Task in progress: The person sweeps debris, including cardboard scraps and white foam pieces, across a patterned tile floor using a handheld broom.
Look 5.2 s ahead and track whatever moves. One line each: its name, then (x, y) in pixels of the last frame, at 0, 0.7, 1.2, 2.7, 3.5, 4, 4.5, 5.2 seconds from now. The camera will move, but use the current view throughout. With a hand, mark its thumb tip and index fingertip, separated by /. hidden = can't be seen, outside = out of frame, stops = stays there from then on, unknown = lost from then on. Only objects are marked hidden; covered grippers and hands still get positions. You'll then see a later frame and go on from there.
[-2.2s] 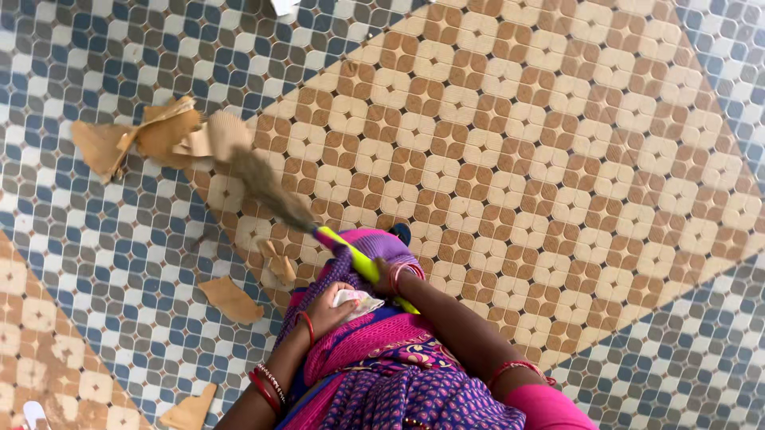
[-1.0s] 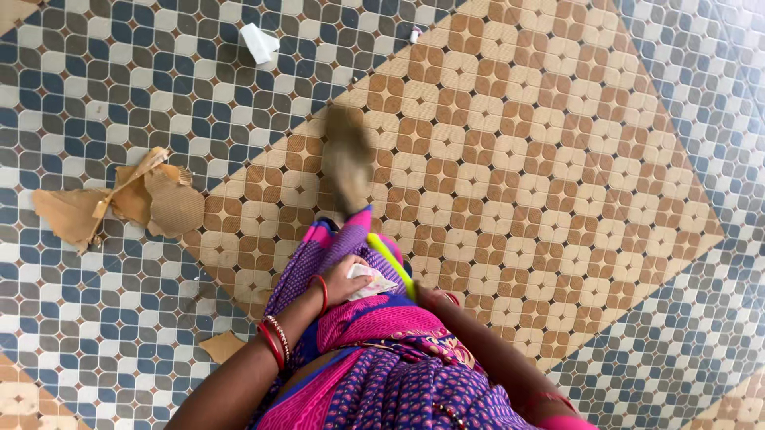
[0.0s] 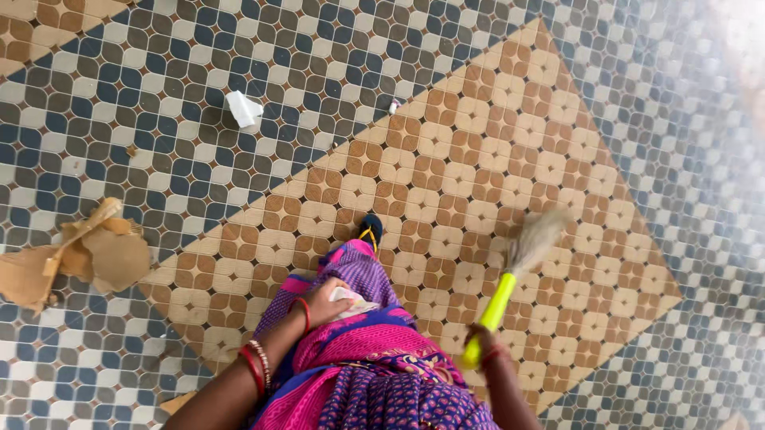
grass broom with neon green handle: (509, 277) (368, 190) (256, 259) (175, 333) (157, 198) (94, 269) (126, 332) (210, 335)
crumpled white paper packet: (353, 303) (355, 288) (295, 321) (252, 340) (209, 339) (211, 342) (220, 352) (276, 402)
large flat torn cardboard piece: (24, 276) (24, 276) (24, 276) outside outside outside outside (53, 339)
rounded corrugated cardboard piece: (110, 253) (110, 253) (110, 253) outside outside outside outside (72, 391)
angular white foam chunk: (244, 109) (244, 109) (244, 109) (244, 109) (244, 109) (57, 248) (91, 353) (93, 367)
tiny white foam bit: (393, 106) (330, 88) (177, 154) stops
left hand: (352, 301)/(347, 288) (356, 287)/(348, 275) (291, 322)/(286, 310) (245, 342)/(241, 329) (202, 344)/(203, 335) (205, 347)/(210, 342) (216, 356)/(218, 351) (272, 412)/(269, 402)
right hand: (466, 316)/(468, 321) (391, 260)/(399, 251) (346, 306)/(335, 276) (285, 333)/(262, 303) (232, 229)/(229, 215) (177, 252)/(154, 234) (209, 282)/(186, 277) (285, 320)/(269, 303)

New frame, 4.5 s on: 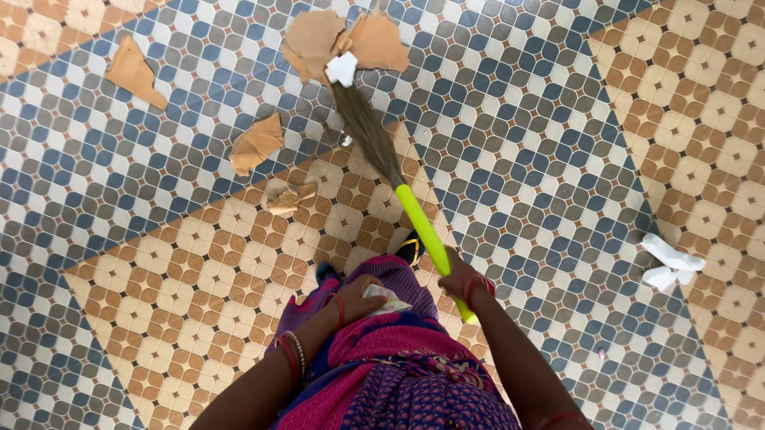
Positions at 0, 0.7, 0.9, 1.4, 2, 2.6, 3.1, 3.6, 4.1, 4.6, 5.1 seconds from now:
grass broom with neon green handle: (402, 190) (377, 248) (343, 240) (365, 296) (338, 259) (346, 256) (313, 212) (217, 289) (232, 214) (257, 179) (23, 127)
crumpled white paper packet: (385, 300) (319, 331) (315, 332) (317, 329) (337, 314) (331, 316) (308, 320) (284, 312) (240, 268) (231, 234) (132, 236)
oblong cardboard scrap: (257, 143) (257, 143) (257, 143) (257, 143) (257, 143) (257, 143) (257, 143) (257, 143) (186, 142) (204, 82) (333, 107)
small crumpled cardboard scrap: (289, 196) (289, 196) (289, 196) (289, 196) (289, 196) (259, 208) (265, 140) (366, 96) stops
tiny white foam bit: (347, 141) (347, 141) (296, 170) (261, 181) (261, 181) (261, 181) (202, 113) (294, 58) stops
left hand: (385, 303)/(381, 289) (314, 332)/(315, 315) (310, 333)/(312, 316) (312, 328)/(315, 312) (333, 315)/(333, 301) (327, 316)/(327, 303) (303, 320)/(305, 305) (280, 317)/(286, 303) (234, 270)/(238, 261) (229, 238)/(238, 227) (126, 236)/(144, 231)
right hand: (440, 284)/(442, 253) (383, 329)/(397, 308) (370, 331)/(381, 300) (390, 367)/(400, 356) (422, 349)/(422, 315) (409, 316)/(410, 286) (369, 294)/(382, 276) (282, 320)/(279, 313) (281, 258)/(294, 253) (299, 255)/(315, 248) (89, 194)/(104, 190)

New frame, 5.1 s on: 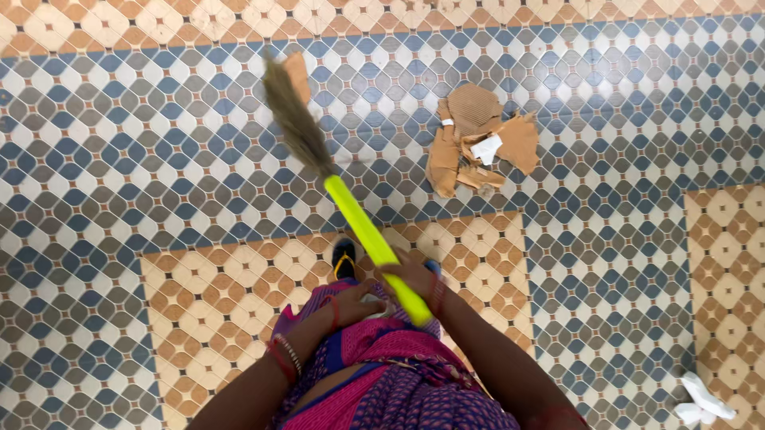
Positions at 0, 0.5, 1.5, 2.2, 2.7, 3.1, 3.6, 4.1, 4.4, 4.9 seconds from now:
grass broom with neon green handle: (332, 182) (357, 173) (434, 367) outside outside (621, 342) (615, 337) (711, 415) outside (651, 399)
crumpled white paper packet: (378, 305) (349, 290) (391, 335) (451, 417) (504, 399) (548, 338) (598, 299) (659, 332) (679, 346) (724, 347)
triangular cardboard scrap: (296, 76) (347, 75) (457, 139) (457, 139) (457, 139) (457, 139) (457, 139) hidden hidden hidden
left hand: (385, 309)/(379, 298) (352, 288)/(350, 283) (396, 337)/(392, 324) (453, 425)/(452, 403) (509, 407)/(506, 388) (555, 340)/(548, 329) (604, 301)/(596, 294) (666, 332)/(659, 323) (687, 348)/(678, 343) (733, 351)/(719, 345)
right hand: (383, 268)/(380, 260) (374, 234)/(372, 236) outside outside outside (552, 371)/(569, 384) (570, 378)/(577, 388) (661, 409)/(645, 418) (639, 419)/outside (662, 358)/(637, 364)

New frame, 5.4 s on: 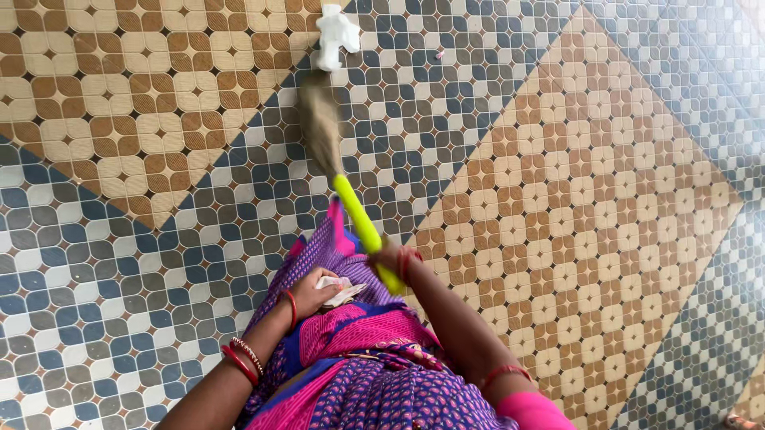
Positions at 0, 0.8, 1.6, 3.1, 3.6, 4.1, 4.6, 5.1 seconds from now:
grass broom with neon green handle: (339, 179) (498, 237) (366, 7) outside outside (526, 32) outside outside
crumpled white paper packet: (338, 290) (365, 238) (390, 146) (372, 24) (414, 2) outside outside outside
long L-shaped white foam piece: (330, 38) (330, 38) outside outside stops
medium white foam fragment: (350, 36) (350, 36) outside outside stops
left hand: (342, 289)/(339, 281) (367, 240)/(366, 232) (393, 145)/(389, 144) (373, 23)/(374, 25) outside/(414, 5) outside outside outside
right hand: (367, 261)/(371, 244) (461, 299)/(463, 306) (413, 104)/(413, 84) (382, 22)/(392, 14) (498, 55)/(514, 56) (502, 72)/(507, 83) outside (574, 19)/(585, 27)

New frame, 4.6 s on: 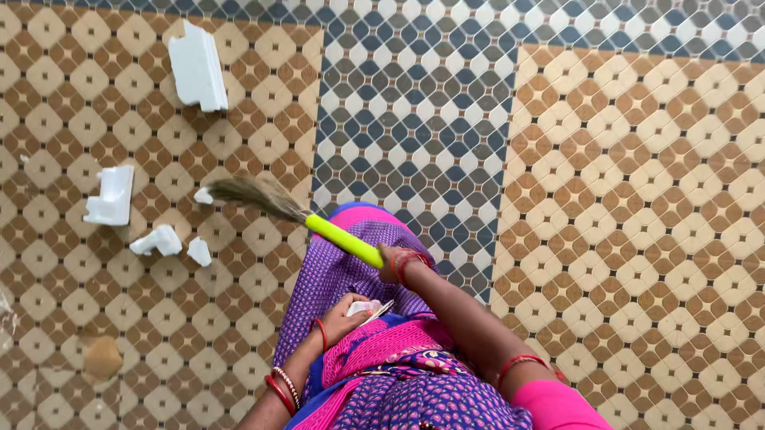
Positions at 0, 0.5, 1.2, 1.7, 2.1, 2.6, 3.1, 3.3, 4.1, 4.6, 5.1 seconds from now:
grass broom with neon green handle: (311, 221) (491, 174) (354, 140) (242, 95) (415, 32) (392, 36) (254, 0) outside outside outside outside
crumpled white paper packet: (368, 311) (394, 250) (349, 196) (305, 166) (307, 137) (313, 81) (306, 31) (315, 9) outside outside outside
large flat white foam slab: (197, 68) (197, 68) (197, 68) (92, 18) (171, 70) (171, 70) outside (144, 76) stops
left hand: (369, 313)/(367, 304) (393, 254)/(394, 243) (347, 197)/(347, 192) (299, 166)/(301, 162) (303, 136)/(305, 133) (310, 78)/(310, 81) (304, 27)/(303, 33) (312, 4)/(311, 9) outside outside outside
right hand: (384, 274)/(384, 256) (496, 303)/(515, 279) (388, 211)/(394, 191) (340, 145)/(336, 115) (430, 146)/(450, 126) (418, 95)/(428, 93) (341, 13)/(332, 6) outside outside outside outside

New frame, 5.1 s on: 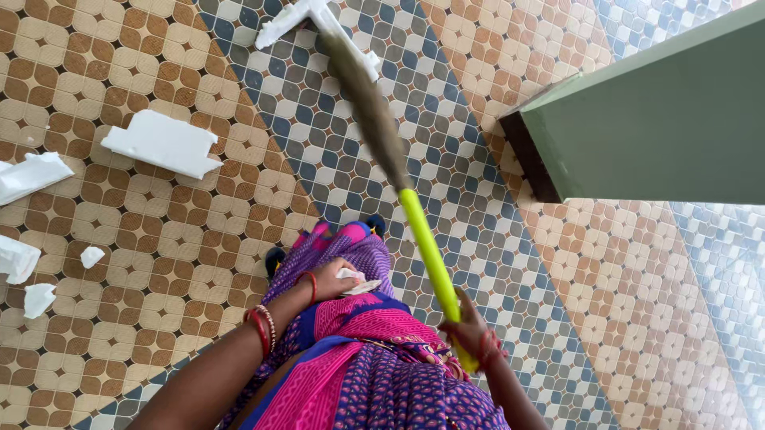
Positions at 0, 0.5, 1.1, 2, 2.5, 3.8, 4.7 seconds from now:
grass broom with neon green handle: (406, 193) (474, 217) (345, 133) (397, 63) outside outside (242, 47)
crumpled white paper packet: (357, 282) (379, 254) (402, 210) (359, 82) (310, 53) outside (322, 18)
T-shaped white foam piece: (325, 24) (326, 20) (326, 20) (326, 20) outside outside outside
tiny pink scrap: (267, 45) (300, 20) stops
left hand: (357, 282)/(351, 269) (382, 256)/(373, 248) (404, 208)/(394, 201) (359, 77)/(354, 78) (306, 48)/(300, 55) outside (321, 8)/(319, 23)
right hand: (440, 328)/(453, 288) (464, 281)/(465, 286) (428, 210)/(420, 180) (427, 128)/(422, 122) outside outside outside

